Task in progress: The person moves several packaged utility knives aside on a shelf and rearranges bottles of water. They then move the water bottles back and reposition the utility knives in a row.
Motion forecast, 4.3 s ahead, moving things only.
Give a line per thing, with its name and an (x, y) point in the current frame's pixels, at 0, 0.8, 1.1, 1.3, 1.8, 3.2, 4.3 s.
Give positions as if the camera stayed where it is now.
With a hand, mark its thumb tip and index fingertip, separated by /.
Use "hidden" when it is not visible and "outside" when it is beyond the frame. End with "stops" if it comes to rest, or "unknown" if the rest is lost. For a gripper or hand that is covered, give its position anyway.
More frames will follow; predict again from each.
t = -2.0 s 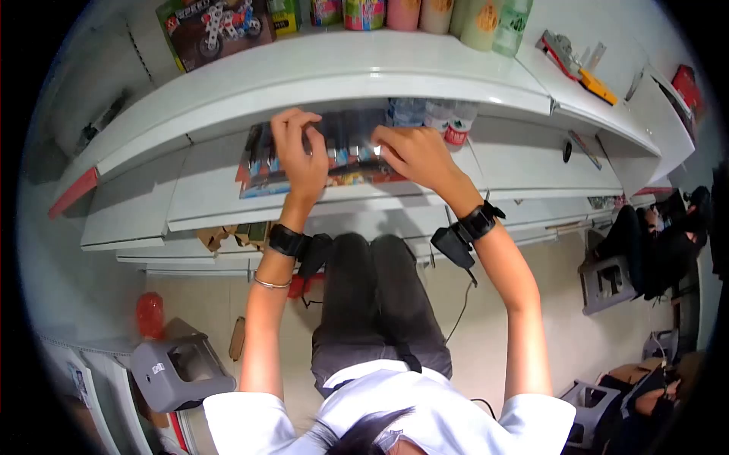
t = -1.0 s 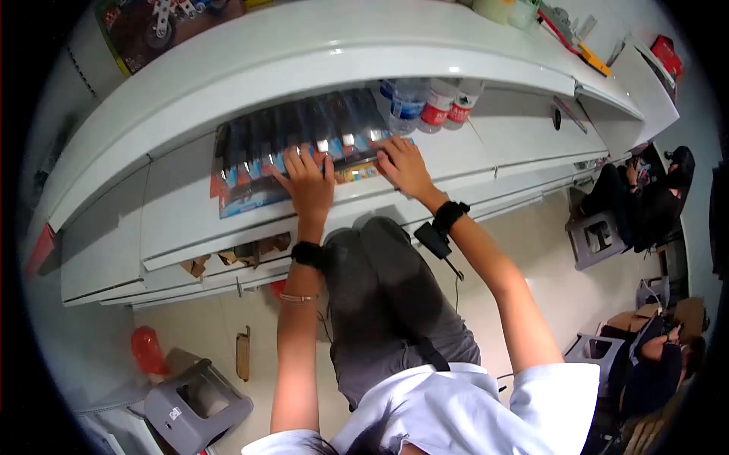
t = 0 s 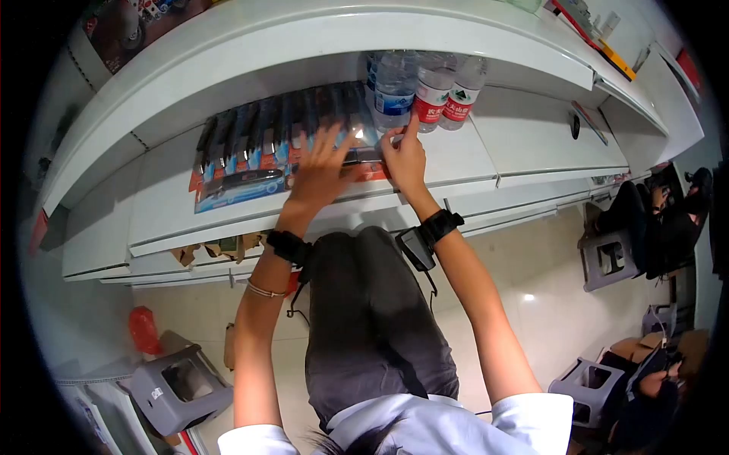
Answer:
bunch of packaged black utility knives: (282, 123) (282, 123) (269, 129) (266, 130) (246, 131) (226, 121) (221, 125)
blue-card packaged utility knife: (239, 188) (239, 188) (223, 197) (217, 198) (193, 202) (162, 200) (157, 201)
orange and blue packaged utility knife: (364, 165) (363, 160) (344, 163) (337, 165) (289, 172) (228, 164) (207, 181)
left hand: (362, 166)/(358, 129) (369, 165)/(358, 138) (352, 166)/(337, 142) (341, 165)/(330, 142) (291, 169)/(288, 149) (244, 144)/(246, 126) (279, 146)/(273, 124)
right hand: (388, 138)/(413, 112) (390, 141)/(403, 117) (370, 150)/(370, 138) (359, 144)/(360, 128) (296, 153)/(298, 144) (399, 127)/(401, 121) (396, 132)/(412, 117)

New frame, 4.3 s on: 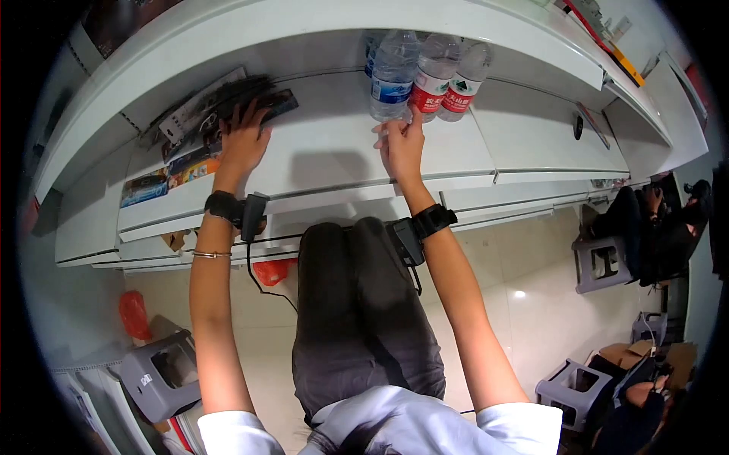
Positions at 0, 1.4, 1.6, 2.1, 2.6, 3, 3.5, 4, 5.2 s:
orange and blue packaged utility knife: (194, 166) (210, 161) stops
blue-label water bottle: (393, 77) (298, 68) stops
red-label water bottle: (432, 80) (432, 80) (432, 80) (426, 79) (367, 72) (343, 65) (335, 57) stops
red-label water bottle: hidden (397, 63) (397, 63) (397, 63) (397, 63) (397, 63) (397, 63) (417, 65) (410, 65)
left hand: (268, 131)/(263, 108) (314, 84)/(284, 71) (313, 87)/(282, 69) (306, 96)/(272, 70) (307, 95)/(278, 68) (309, 95)/(275, 68) (308, 95)/(281, 71) (310, 97)/(287, 76) (309, 96)/(287, 74)
right hand: (391, 121)/(408, 106) (378, 123)/(373, 110) (404, 122)/(426, 99) (405, 108)/(429, 92) (356, 111)/(375, 91) (331, 89)/(352, 73) (368, 83)/(365, 71) (409, 83)/(432, 73) (394, 81)/(434, 71)

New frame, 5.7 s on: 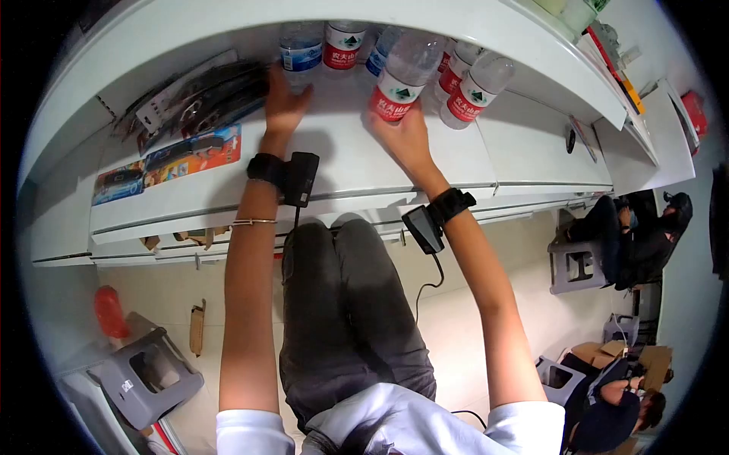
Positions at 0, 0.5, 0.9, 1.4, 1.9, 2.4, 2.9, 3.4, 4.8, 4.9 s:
blue-label water bottle: (301, 53) (300, 52) (300, 53) (301, 53) (301, 52) (304, 56) (306, 70) (310, 67) (312, 53) (312, 53)
red-label water bottle: (403, 80) (339, 60) (344, 57) (345, 52) (353, 55) (350, 63) stops
clear unlabelled water bottle: hidden hidden hidden hidden (426, 61) (426, 61) (417, 76) (417, 74) (317, 78) (297, 78)
left hand: (311, 84)/(281, 60) (311, 85)/(286, 61) (310, 86)/(284, 64) (311, 85)/(284, 61) (309, 86)/(280, 61) (309, 85)/(281, 60) (311, 83)/(275, 52) (317, 78)/(283, 45) (255, 65)/(265, 55) (243, 69)/(260, 61)
right hand: (372, 114)/(394, 93) (325, 103)/(345, 82) (331, 98)/(358, 75) (334, 91)/(361, 66) (349, 94)/(367, 70) (424, 106)/(429, 100) (407, 76)/(437, 61) (406, 69)/(437, 54) (310, 129)/(335, 95) (294, 126)/(317, 95)

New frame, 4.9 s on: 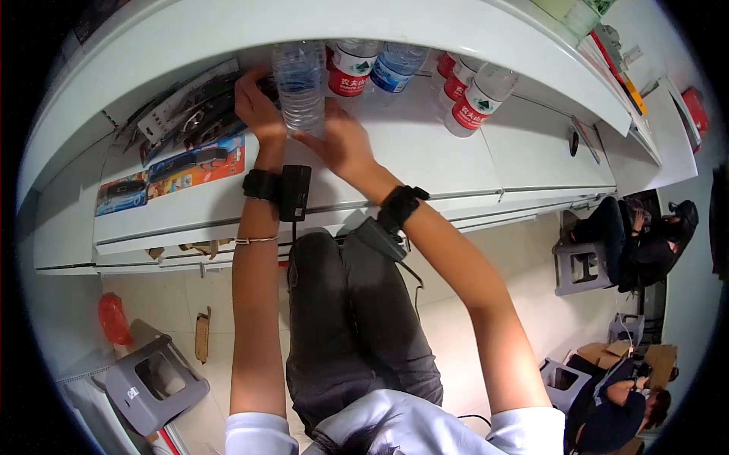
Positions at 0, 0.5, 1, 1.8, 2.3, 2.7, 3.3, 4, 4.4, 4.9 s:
red-label water bottle: (480, 101) (480, 101) (480, 101) (378, 91) (352, 90) stops
clear unlabelled water bottle: (301, 88) (283, 76) (281, 76) (283, 79) (283, 74) (278, 75) (279, 89) (284, 90) stops
blue-label water bottle: (394, 72) (394, 72) (394, 72) (394, 72) (394, 72) (394, 72) (418, 86) (529, 121) stops
left hand: (245, 79)/(262, 70) (251, 73)/(270, 77) (248, 76)/(269, 73) (247, 72)/(270, 74) (249, 74)/(272, 78) (245, 76)/(268, 76) (244, 75)/(261, 71) (248, 75)/(263, 72) (249, 74)/(267, 74) (263, 68)/(238, 65)
right hand: (298, 137)/(321, 105) (322, 139)/(324, 116) (472, 131)/(480, 126) (348, 130)/(379, 96) (333, 136)/(359, 99) (381, 123)/(415, 89) (391, 112)/(417, 86) (499, 130)/(523, 124) (499, 133)/(521, 123) (448, 131)/(449, 124)

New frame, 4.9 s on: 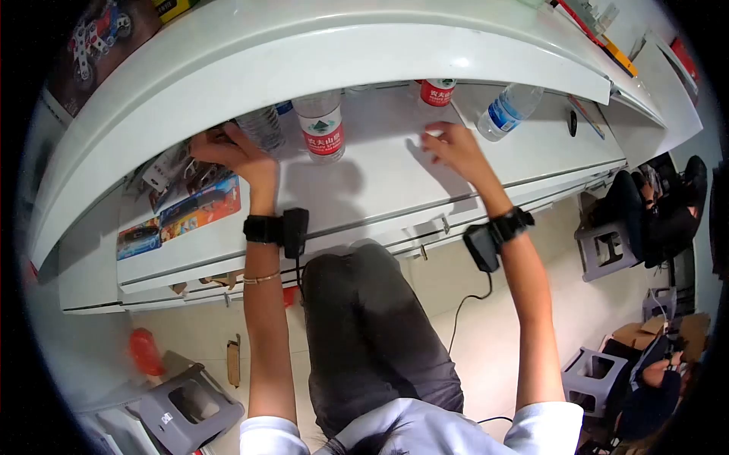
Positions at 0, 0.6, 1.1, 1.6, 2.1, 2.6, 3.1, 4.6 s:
left hand: (229, 121)/(209, 122) (332, 121)/(283, 88) (322, 116)/(274, 96) (295, 105)/(289, 89) (307, 97)/(299, 80) (291, 99)/(309, 86) (295, 96)/(304, 81) (289, 97)/(309, 93)
right hand: (424, 139)/(427, 131) (348, 99)/(376, 74) (352, 106)/(379, 84) (356, 93)/(338, 94) (360, 85)/(336, 83) (360, 85)/(339, 83) (357, 85)/(335, 84) (345, 88)/(325, 90)

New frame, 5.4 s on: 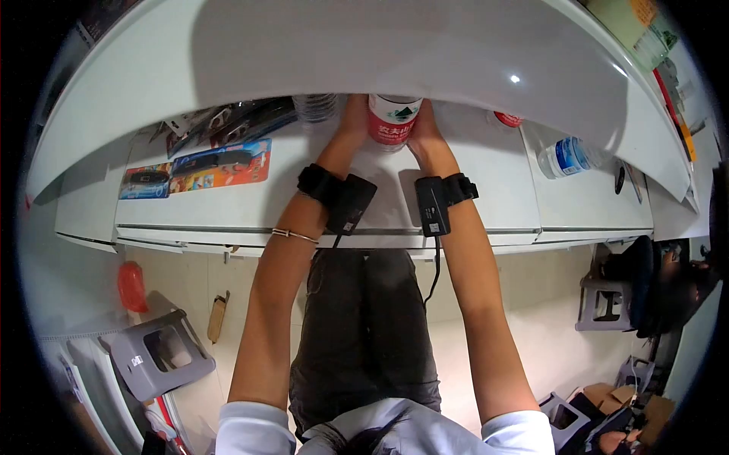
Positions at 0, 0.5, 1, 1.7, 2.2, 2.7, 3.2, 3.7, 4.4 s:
red-label water bottle: (393, 119) (392, 116) (393, 114) (392, 108) stops
blue-label water bottle: (446, 86) (446, 86) (446, 86) (446, 86) (469, 93) (562, 160) (583, 181) (597, 186) (594, 184)
left hand: (357, 72)/(373, 74) (358, 66)/(374, 67) (353, 69)/(366, 67) (347, 64)/(366, 59) (335, 66)/(360, 60) (342, 65)/(364, 60) (344, 62)/(365, 56) (341, 65)/(362, 61) (350, 64)/(372, 64)
right hand: (408, 86)/(394, 81) (414, 80)/(392, 77) (419, 80)/(400, 75) (439, 101)/(458, 89) (437, 124)/(471, 103) (519, 185)/(544, 166) (537, 208)/(557, 191) (559, 205)/(579, 190) (569, 221)/(582, 216)

